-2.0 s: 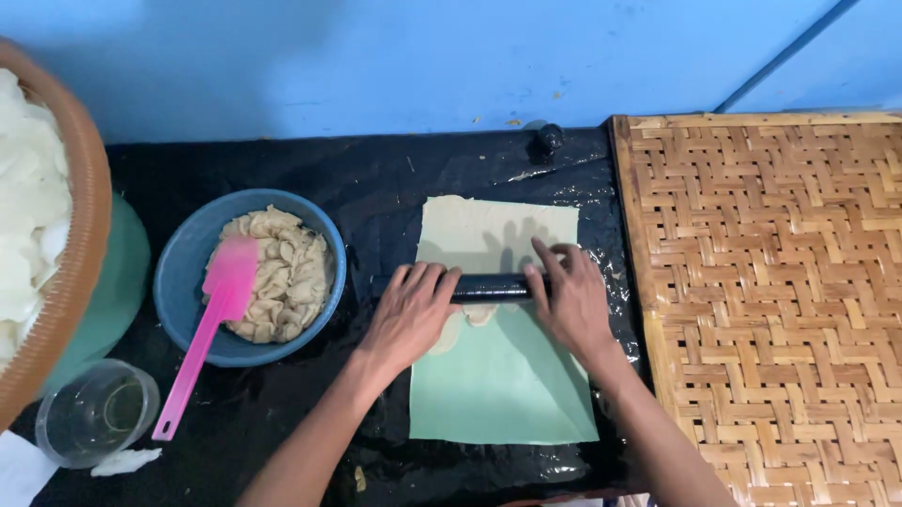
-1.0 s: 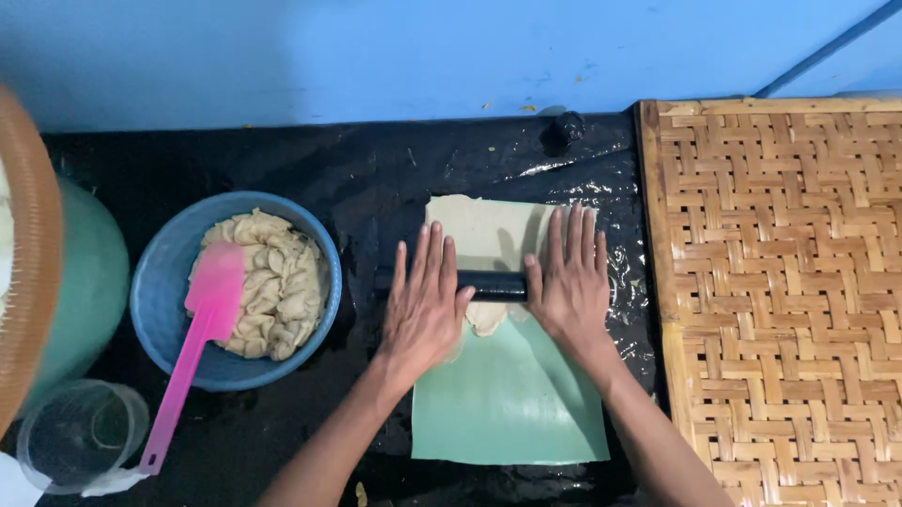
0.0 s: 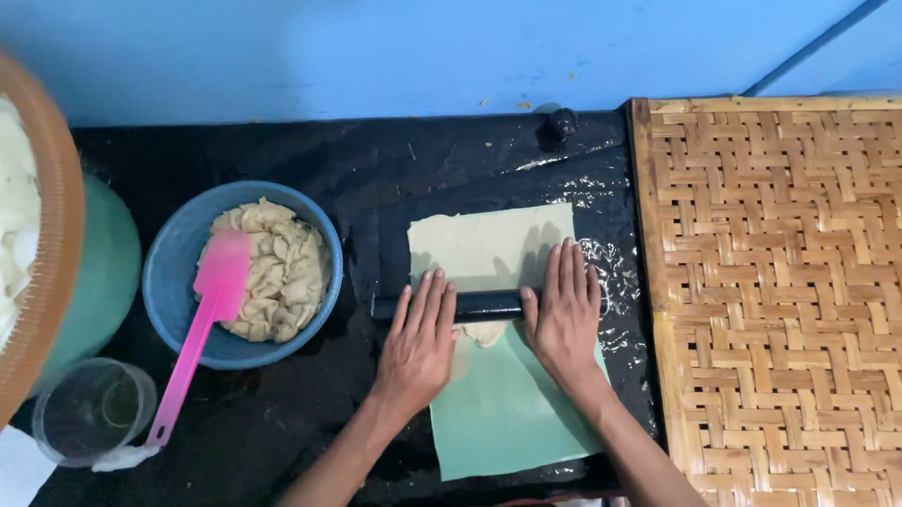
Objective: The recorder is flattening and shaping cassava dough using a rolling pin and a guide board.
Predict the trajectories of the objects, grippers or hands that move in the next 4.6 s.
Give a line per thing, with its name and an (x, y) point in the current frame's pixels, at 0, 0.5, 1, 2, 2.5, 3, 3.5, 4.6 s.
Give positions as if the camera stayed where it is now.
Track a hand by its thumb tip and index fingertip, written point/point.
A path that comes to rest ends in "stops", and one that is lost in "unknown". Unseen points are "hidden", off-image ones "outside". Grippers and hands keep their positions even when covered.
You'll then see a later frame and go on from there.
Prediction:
black rolling pin: (486, 306) (496, 295) (503, 293) (489, 327) (493, 280) (488, 327) (495, 316) (497, 359)
left hand: (456, 336)/(447, 287) (450, 316)/(449, 276) (457, 325)/(457, 284) (460, 347)/(458, 304) (463, 249)/(445, 199) (448, 354)/(446, 310) (450, 336)/(453, 293) (467, 422)/(460, 372)
right hand: (527, 291)/(559, 248) (519, 501)/(484, 391) (503, 328)/(505, 292) (530, 323)/(550, 280) (523, 237)/(555, 194) (532, 344)/(552, 299) (533, 344)/(552, 296) (546, 366)/(562, 319)

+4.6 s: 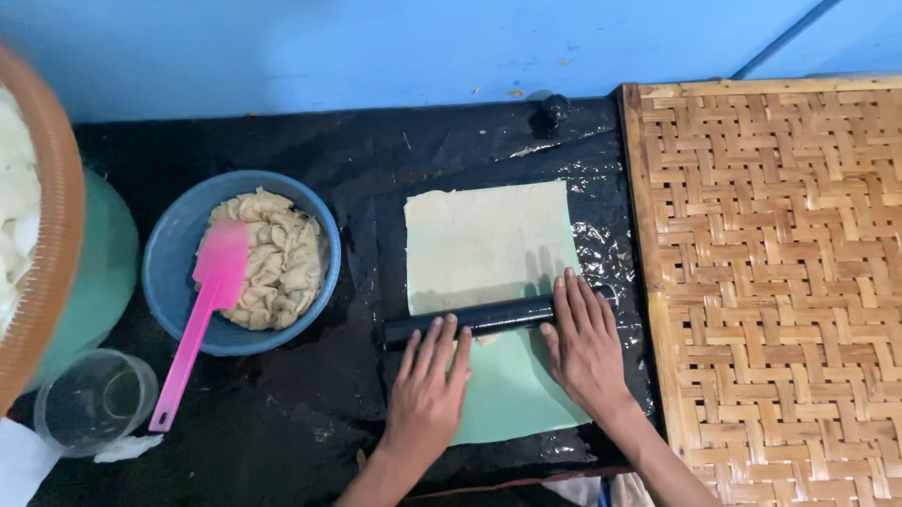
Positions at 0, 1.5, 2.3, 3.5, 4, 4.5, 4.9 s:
black rolling pin: (498, 317) (511, 326) (494, 262) (507, 351) (502, 268) (500, 326) (502, 364)
green guide board with flattened dough: (498, 311) (504, 321) (496, 280) (494, 253) stops
left hand: (469, 378)/(462, 329) (444, 346)/(454, 302) (460, 204)/(425, 158) (448, 381)/(438, 334) (474, 222)/(447, 168) (454, 342)/(435, 291) (442, 405)/(432, 361)
right hand: (546, 324)/(561, 278) (538, 458)/(525, 388) (526, 201)/(563, 161) (552, 388)/(566, 349) (543, 211)/(571, 180) (541, 336)/(570, 294) (521, 432)/(545, 385)

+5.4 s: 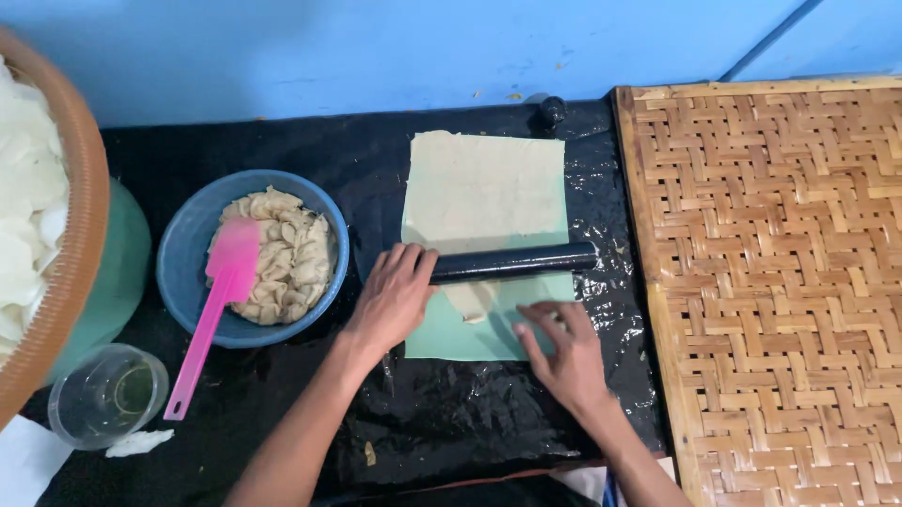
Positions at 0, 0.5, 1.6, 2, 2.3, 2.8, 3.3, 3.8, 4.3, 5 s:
black rolling pin: (489, 265) (483, 268) (493, 321) (493, 317) (486, 276) (482, 255) (482, 292) (476, 249) (478, 315) (375, 254)
left hand: (433, 290)/(433, 257) (442, 235)/(419, 191) (438, 365)/(433, 325) (430, 347)/(436, 308) (429, 273)/(431, 246) (439, 212)/(418, 166) (433, 300)/(414, 250) (436, 212)/(416, 170) (421, 330)/(404, 304) (359, 332)/(322, 307)
right hand: (518, 329)/(519, 309) (516, 217)/(541, 177) (539, 353)/(549, 323) (517, 323)/(521, 289) (511, 265)/(523, 231) (509, 214)/(534, 174) (508, 308)/(533, 265) (506, 212)/(535, 171) (500, 368)/(513, 318) (542, 409)/(528, 383)

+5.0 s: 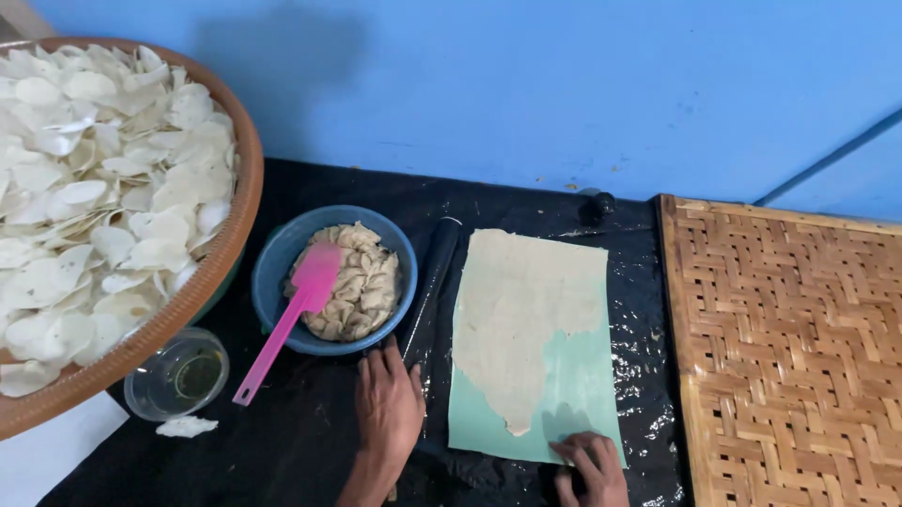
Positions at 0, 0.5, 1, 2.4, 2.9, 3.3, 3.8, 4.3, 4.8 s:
pink spatula: (295, 311) (278, 317) (283, 319) (307, 328) (303, 342) (297, 328) (270, 314) stops
small lump of dough: hidden hidden hidden hidden (382, 315) (423, 310) (560, 323) stops
left hand: (416, 366)/(388, 337) (294, 305)/(279, 295) (321, 299)/(317, 304) (344, 311)/(343, 317) (348, 310)/(333, 326) (332, 301)/(322, 308) (400, 323)/(387, 298) (426, 336)/(409, 314) (443, 362)/(415, 316)
right hand: (568, 475)/(557, 445) (428, 318)/(437, 291) (374, 333)/(400, 294) (383, 331)/(413, 287) (384, 329)/(416, 287) (420, 320)/(428, 299) (560, 340)/(564, 318) (592, 357)/(615, 327) (588, 416)/(606, 396)

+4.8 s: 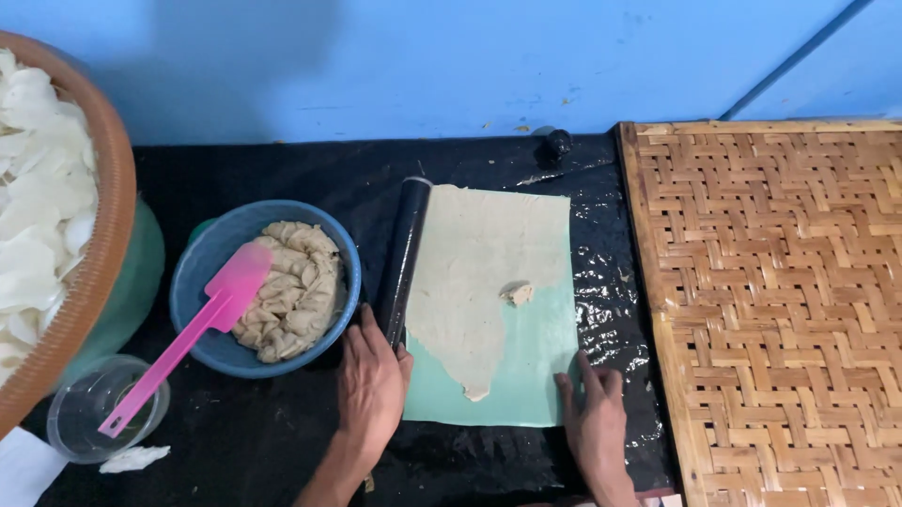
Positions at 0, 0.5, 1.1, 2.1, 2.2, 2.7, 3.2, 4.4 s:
black rolling pin: (395, 284) (496, 295) (489, 292) (488, 290) (490, 296) (490, 322) (477, 335) (475, 309)
green guide board with flattened dough: (492, 306) (480, 308) (480, 308) (480, 308) (480, 308) (480, 308) (461, 344) (461, 316)
left hand: (402, 349)/(363, 305) (444, 308)/(478, 272) (484, 290)/(461, 239) (468, 300)/(477, 264) (470, 306)/(478, 270) (472, 354)/(467, 303) (453, 344)/(465, 307) (472, 309)/(451, 260)
right hand: (563, 378)/(581, 354) (588, 318)/(606, 294) (537, 246)/(548, 210) (552, 271)/(576, 238) (547, 275)/(571, 243) (546, 329)/(569, 286) (530, 362)/(552, 320) (534, 287)/(550, 246)

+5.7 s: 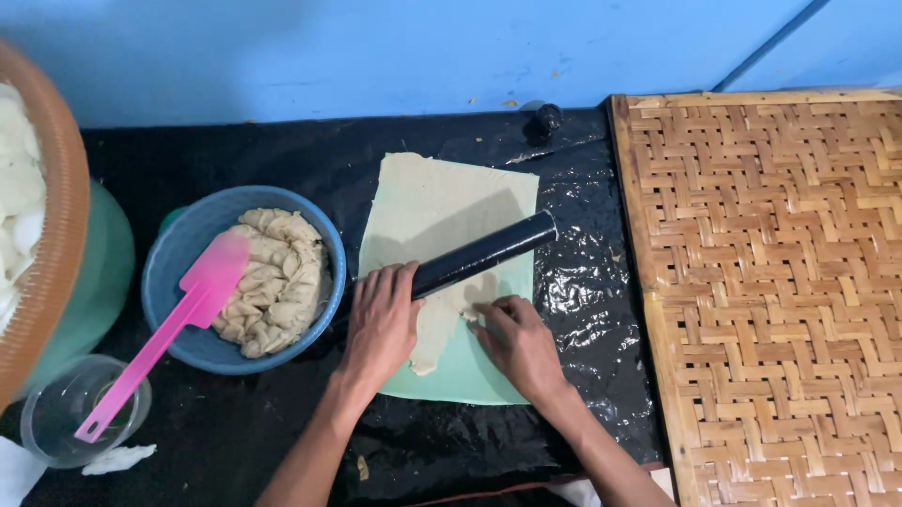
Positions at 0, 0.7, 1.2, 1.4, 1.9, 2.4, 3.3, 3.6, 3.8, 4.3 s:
black rolling pin: (454, 266) (459, 260) (464, 290) (474, 275) (475, 248) (482, 296) (481, 289) (480, 277) (478, 296) (479, 357)
small lump of dough: (476, 307) (477, 289) (478, 284) (478, 282) (478, 277) hidden hidden hidden hidden hidden
left hand: (420, 303)/(413, 262) (425, 298)/(418, 258) (433, 309)/(451, 272) (468, 291)/(455, 241) (471, 219)/(448, 170) (467, 328)/(449, 274) (451, 262)/(430, 222) (446, 246)/(421, 202) (446, 287)/(422, 242) (419, 384)/(426, 343)
right hand: (480, 332)/(480, 304) (494, 276)/(495, 277) (514, 286)/(522, 256) (519, 264)/(529, 225) (516, 198)/(536, 167) (526, 314)/(547, 269) (524, 252)/(537, 224) (517, 230)/(536, 197) (526, 272)/(542, 233) (520, 396)/(544, 351)

